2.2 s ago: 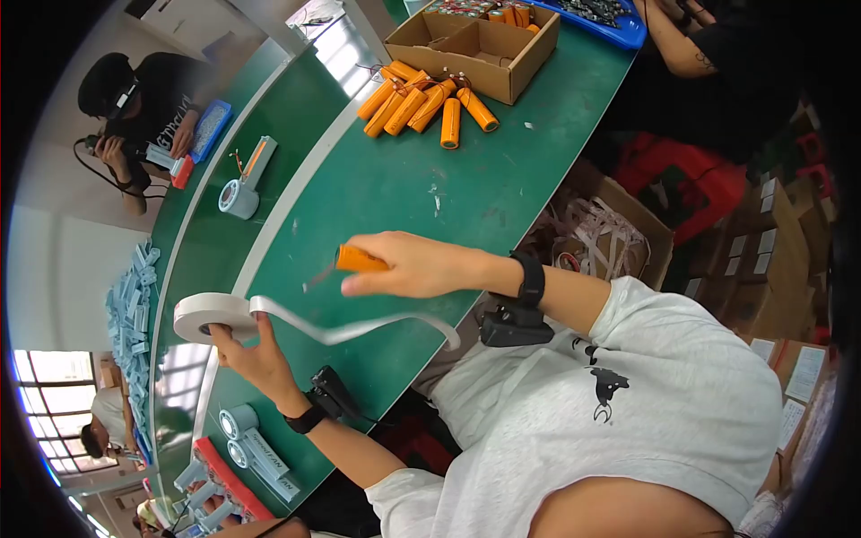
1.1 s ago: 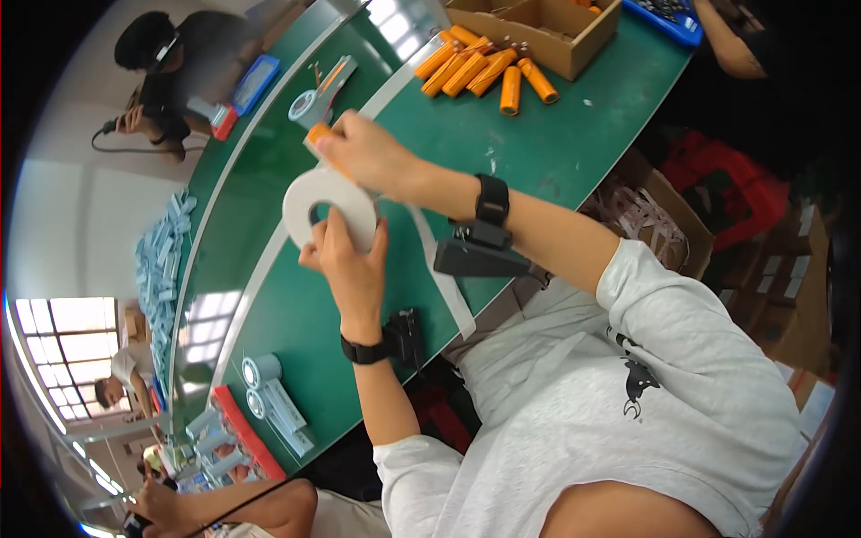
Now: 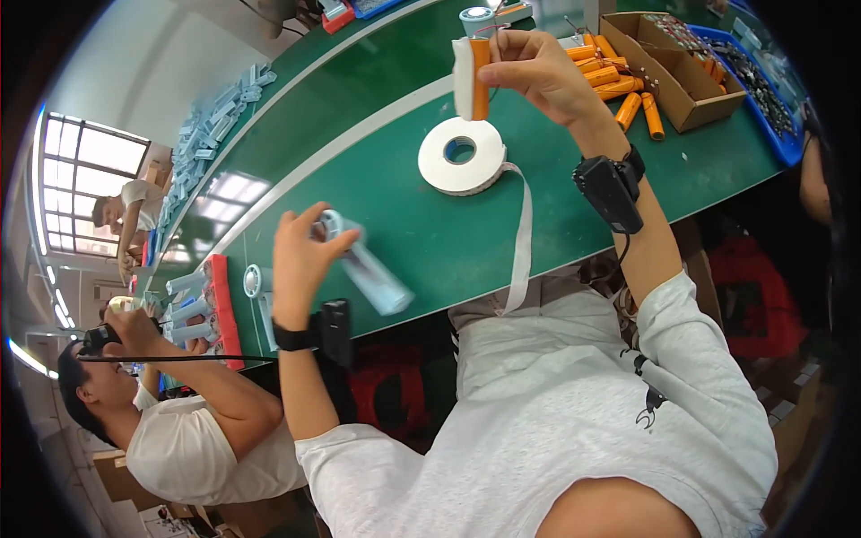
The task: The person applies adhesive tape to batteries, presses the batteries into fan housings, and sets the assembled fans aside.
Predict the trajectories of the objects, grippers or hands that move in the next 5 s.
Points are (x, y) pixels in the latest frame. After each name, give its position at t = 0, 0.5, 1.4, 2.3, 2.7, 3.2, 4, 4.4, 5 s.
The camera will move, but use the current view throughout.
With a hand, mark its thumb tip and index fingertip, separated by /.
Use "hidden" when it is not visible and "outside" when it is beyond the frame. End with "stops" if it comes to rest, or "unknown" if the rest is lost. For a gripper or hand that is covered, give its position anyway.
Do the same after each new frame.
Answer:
white adhesive tape roll: (461, 156) (461, 156) (461, 156) (461, 156) (461, 156) (461, 156) (437, 128) (430, 124) (414, 133)
orange battery with wires: (478, 78) (452, 179) (537, 262) (547, 256) (588, 237) (375, 68) (567, 16) stops
light blue fan housing: (358, 261) (410, 256) (444, 257) (473, 257) (522, 241) (356, 88) (550, 25) stops
orange battery with wires: (652, 116) (652, 116) (652, 116) (652, 116) (652, 116) (638, 106) (653, 26) (585, 64) (509, 143)
left hand: (356, 240)/(329, 209) (395, 274)/(393, 247) (374, 235)/(375, 220) (387, 238)/(386, 240) (414, 257)/(408, 218) (338, 107)/(330, 89) (462, 176)/(437, 134) (457, 169)/(425, 124) (442, 178)/(412, 135)
right hand: (488, 85)/(476, 52) (448, 183)/(423, 150) (424, 247)/(415, 238) (435, 263)/(426, 256) (439, 252)/(428, 242) (641, 118)/(642, 115) (667, 64)/(670, 44) (613, 88)/(598, 63) (478, 162)/(487, 151)

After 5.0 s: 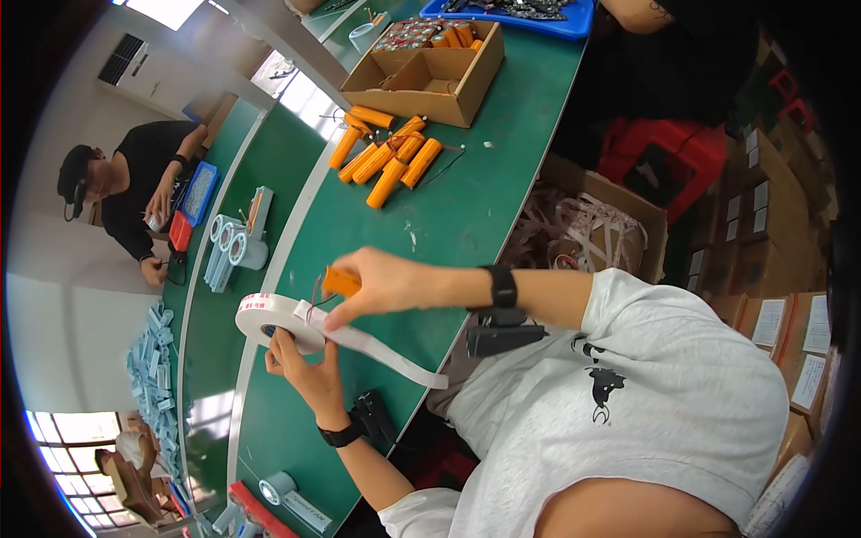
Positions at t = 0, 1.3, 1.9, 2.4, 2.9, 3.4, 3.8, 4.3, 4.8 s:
white adhesive tape roll: (281, 323) (274, 339) (301, 344) (304, 381) stops
orange battery with wires: (343, 282) (268, 296) (277, 199) (297, 155) (313, 170) (317, 223) (375, 237) (384, 251) (385, 252)
light blue fan housing: (226, 256) (226, 256) (226, 256) (226, 256) (274, 164) (327, 260) (370, 261) (368, 275) (376, 267)
light blue fan housing: (217, 246) (217, 246) (217, 246) (217, 246) (253, 174) (269, 283) (270, 284) (282, 306) (282, 306)
left hand: (329, 333)/(283, 321) (320, 340)/(281, 332) (339, 353)/(303, 347) (245, 310)/(226, 283) (269, 203)/(246, 205) (324, 277)/(284, 236) (339, 280)/(315, 252) (360, 282)/(349, 276) (360, 282)/(356, 274)
right hand: (330, 320)/(335, 299) (267, 303)/(264, 290) (272, 173)/(263, 184) (289, 146)/(281, 133) (300, 166)/(298, 148) (307, 216)/(298, 196) (364, 240)/(350, 221) (372, 260)/(367, 244) (362, 250)/(353, 246)

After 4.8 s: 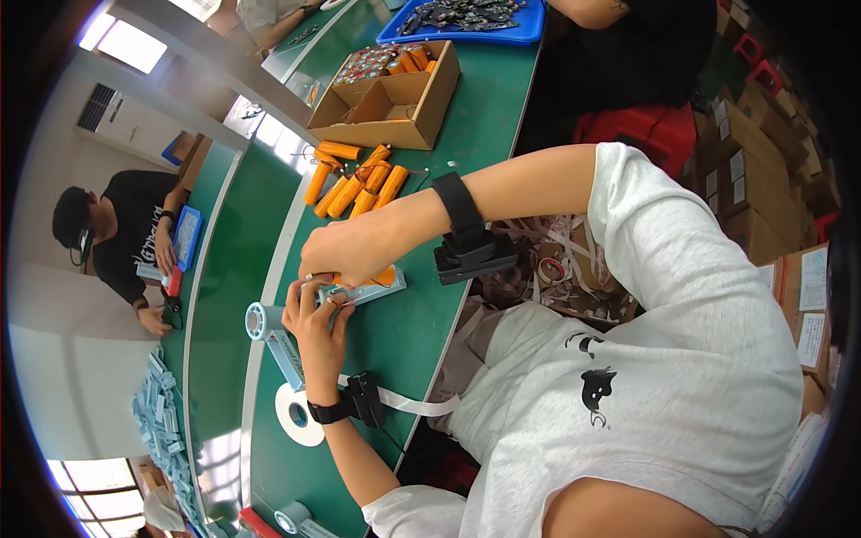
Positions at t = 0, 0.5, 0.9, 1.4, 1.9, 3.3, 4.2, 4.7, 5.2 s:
orange battery with wires: (366, 277) (366, 280) (366, 281) (366, 283) (369, 283) hidden (386, 296) stops
light blue fan housing: (350, 292) (356, 294) (342, 300) (350, 298) (355, 296) (344, 303) (369, 303) stops
left hand: (346, 309)/(341, 302) (329, 306)/(328, 308) (328, 306)/(326, 306) (323, 305)/(321, 298) (336, 299)/(331, 288) (311, 287)/(308, 281) unknown
right hand: (344, 278)/(334, 275) (346, 288)/(337, 289) (359, 277)/(340, 278) (371, 284)/(342, 297) (388, 281)/(358, 277) (342, 309)/(341, 302) (355, 300)/(364, 287) (360, 301)/(369, 290) (364, 300)/(371, 292)

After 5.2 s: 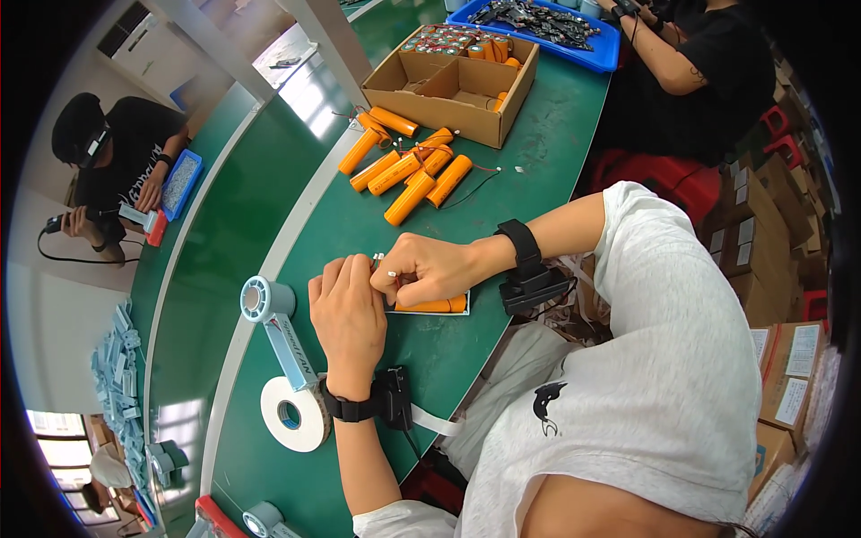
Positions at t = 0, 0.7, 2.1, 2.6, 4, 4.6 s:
orange battery with wires: (430, 304) (427, 299) (464, 291) (472, 287) (631, 27) (615, 47)
light blue fan housing: (400, 307) (395, 301) (404, 296) (398, 288) (560, 50) (549, 51)
left hand: (375, 278)/(370, 277) (365, 275)/(364, 268) (375, 270)/(372, 267) (369, 272)/(366, 269) (578, 69)/(550, 40) (555, 70)/(530, 34)
right hand: (401, 299)/(410, 290) (396, 304)/(367, 282) (451, 308)/(463, 259) (455, 297)/(445, 274) (622, 24)/(618, 20) (596, 60)/(603, 57)

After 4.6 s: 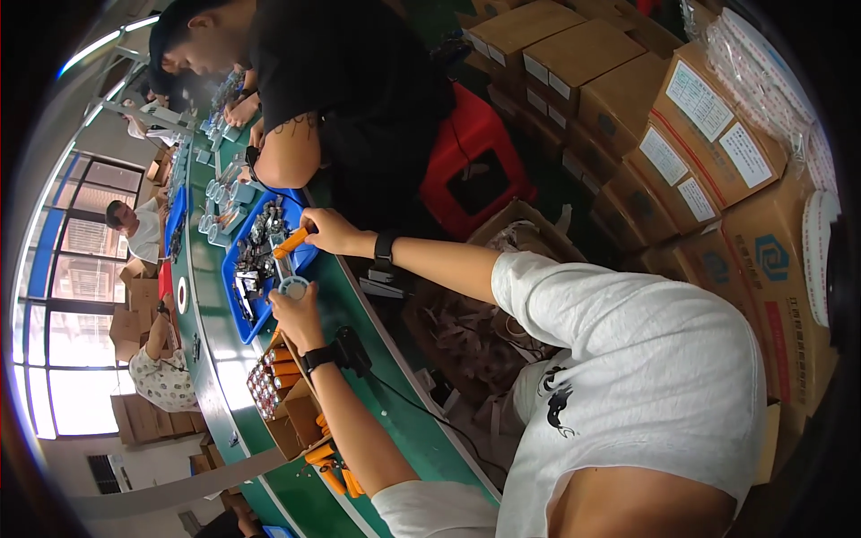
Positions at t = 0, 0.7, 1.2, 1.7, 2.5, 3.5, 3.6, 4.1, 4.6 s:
orange battery with wires: (291, 242) (294, 263) stops
light blue fan housing: hidden outside outside outside (329, 529) outside outside outside outside
orange battery with wires: (351, 480) (351, 480) (351, 480) (351, 480) (351, 480) (377, 491) (379, 492) (403, 504) (414, 517)
right hand: (305, 240)/(304, 230) (331, 238)/(309, 229) (333, 236)/(310, 226) (465, 243)/(454, 231) outside (372, 508)/(365, 511) (370, 478)/(361, 481) (398, 482)/(386, 487) outside

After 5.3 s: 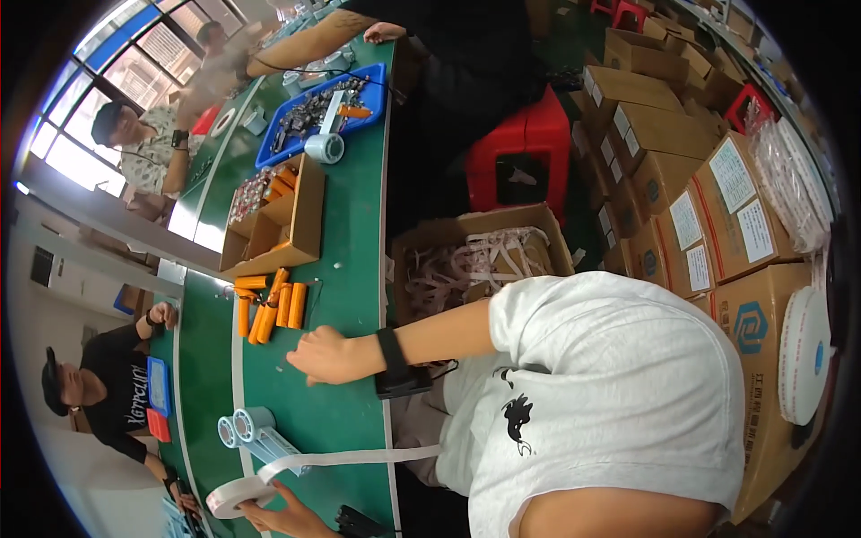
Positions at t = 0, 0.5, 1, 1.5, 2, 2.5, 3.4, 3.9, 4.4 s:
white adhesive tape roll: (241, 496) (281, 445) (288, 441) (286, 440) (299, 439) (346, 524) stops
light blue fan housing: (265, 437) (265, 437) (265, 437) (265, 437) (265, 437) (265, 437) (303, 425) (311, 426) (300, 434)
orange battery with wires: (304, 370) (310, 372) (294, 403) (273, 404) (261, 382) (301, 479) (320, 392) (304, 407) (313, 416)
left hand: (266, 487)/(233, 504) (329, 446)/(284, 446) (336, 446)/(294, 440) (321, 418)/(282, 438) (339, 424)/(309, 438) (346, 528)/(337, 530) (313, 442)/(300, 429) (314, 434)/(309, 431) (291, 425)/(283, 420)
right hand: (311, 385)/(313, 359) (307, 388)/(291, 373) (299, 424)/(283, 399) (270, 419)/(271, 402) (252, 383)/(259, 383) (306, 480)/(308, 470) (332, 395)/(304, 373) (310, 408)/(292, 400) (321, 405)/(309, 408)

